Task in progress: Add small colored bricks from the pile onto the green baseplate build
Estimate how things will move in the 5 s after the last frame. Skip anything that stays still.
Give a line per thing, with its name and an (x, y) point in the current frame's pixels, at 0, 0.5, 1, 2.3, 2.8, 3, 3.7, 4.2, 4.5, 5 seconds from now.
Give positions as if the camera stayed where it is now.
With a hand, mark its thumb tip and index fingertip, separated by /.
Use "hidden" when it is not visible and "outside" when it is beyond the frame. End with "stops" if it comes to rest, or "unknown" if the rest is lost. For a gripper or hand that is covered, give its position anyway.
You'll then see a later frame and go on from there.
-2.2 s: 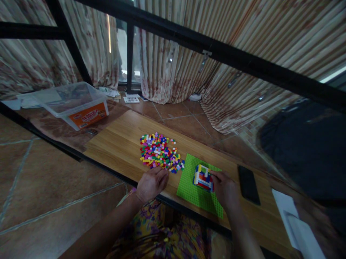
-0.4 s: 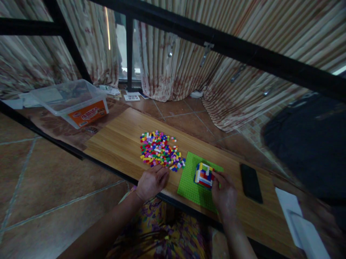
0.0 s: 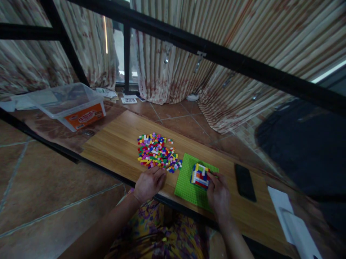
small blue brick: (181, 161) (181, 161) hidden (213, 173) stops
right hand: (213, 181)/(207, 174) (200, 179)/(195, 175) (183, 161)/(181, 160) (215, 176)/(214, 170) (214, 175)/(216, 170) (213, 176)/(212, 174) stops

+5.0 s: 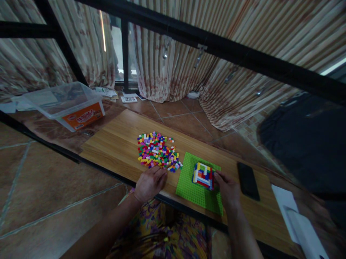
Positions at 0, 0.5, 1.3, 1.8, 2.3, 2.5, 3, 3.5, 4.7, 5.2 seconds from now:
right hand: (214, 173)/(214, 172) (213, 173)/(214, 172) (188, 172)/(184, 168) (181, 169)/(176, 166) (203, 174)/(201, 172) (214, 177)/(213, 175) (211, 175)/(209, 173) (209, 174)/(206, 172) (210, 171)/(209, 172) (198, 170)/(195, 169)

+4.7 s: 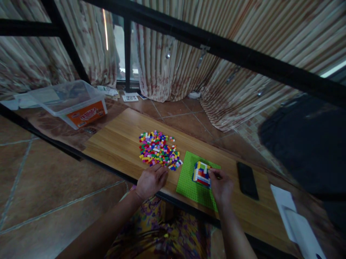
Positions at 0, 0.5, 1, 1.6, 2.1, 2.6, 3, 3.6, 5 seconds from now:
right hand: (210, 170)/(209, 171) (198, 168)/(195, 167) (182, 163)/(177, 160) (180, 165)/(176, 162) (179, 165)/(176, 163) (180, 167)/(175, 164) (179, 167)/(175, 165) (186, 170)/(186, 169) (210, 172)/(209, 172)

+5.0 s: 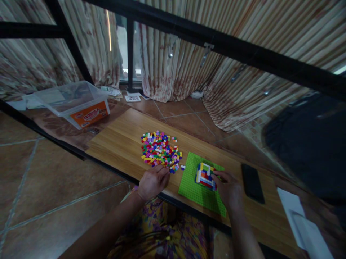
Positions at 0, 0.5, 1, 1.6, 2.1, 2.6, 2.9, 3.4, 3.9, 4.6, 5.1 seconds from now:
right hand: (213, 174)/(212, 174) (213, 174)/(211, 173) (217, 174)/(217, 174) (214, 173)/(215, 173) (221, 176)/(222, 176) (186, 187)/(183, 186) (186, 179)/(183, 176) (181, 171)/(176, 167) (177, 171)/(173, 165) (175, 170)/(170, 169) (173, 174)/(168, 171)

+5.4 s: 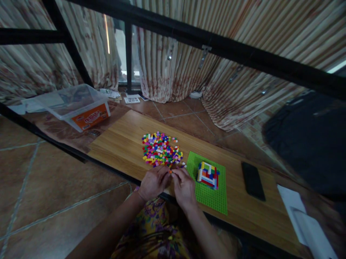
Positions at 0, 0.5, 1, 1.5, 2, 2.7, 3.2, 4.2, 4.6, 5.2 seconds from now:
small green brick: hidden (192, 172) (213, 172) (213, 173) (211, 172) hidden hidden hidden hidden hidden
small orange brick: (170, 172) (171, 171) (171, 170) (172, 171) (172, 171) (171, 173) (188, 174) (212, 174) (211, 174) hidden
right hand: (175, 174)/(169, 173) (196, 175)/(191, 172) (215, 175)/(213, 175) (214, 175)/(213, 176) (212, 177)/(209, 174) (174, 173)/(169, 172) (190, 175)/(186, 172) (212, 171)/(213, 174) (213, 176)/(210, 175) (202, 179)/(197, 173)

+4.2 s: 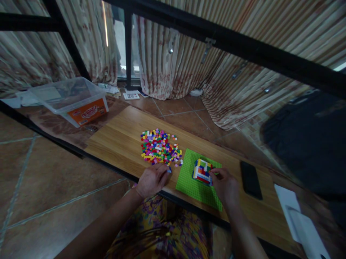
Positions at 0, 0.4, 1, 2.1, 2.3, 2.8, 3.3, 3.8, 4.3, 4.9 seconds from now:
left hand: (169, 174)/(170, 173) (169, 174)/(171, 173) (168, 174)/(170, 172) (168, 176)/(169, 174) (168, 175)/(169, 173) (169, 174)/(168, 173) (169, 173)/(169, 173) (169, 173)/(170, 174) (166, 169)/(168, 171) (179, 153)/(180, 152)
right hand: (210, 170)/(211, 173) (211, 174)/(209, 173) (200, 178)/(196, 171) (221, 176)/(216, 175) (216, 173)/(211, 171) (217, 168)/(213, 169) (212, 166)/(209, 167) (230, 167)/(216, 169) (223, 172)/(215, 173) (221, 172)/(213, 174)

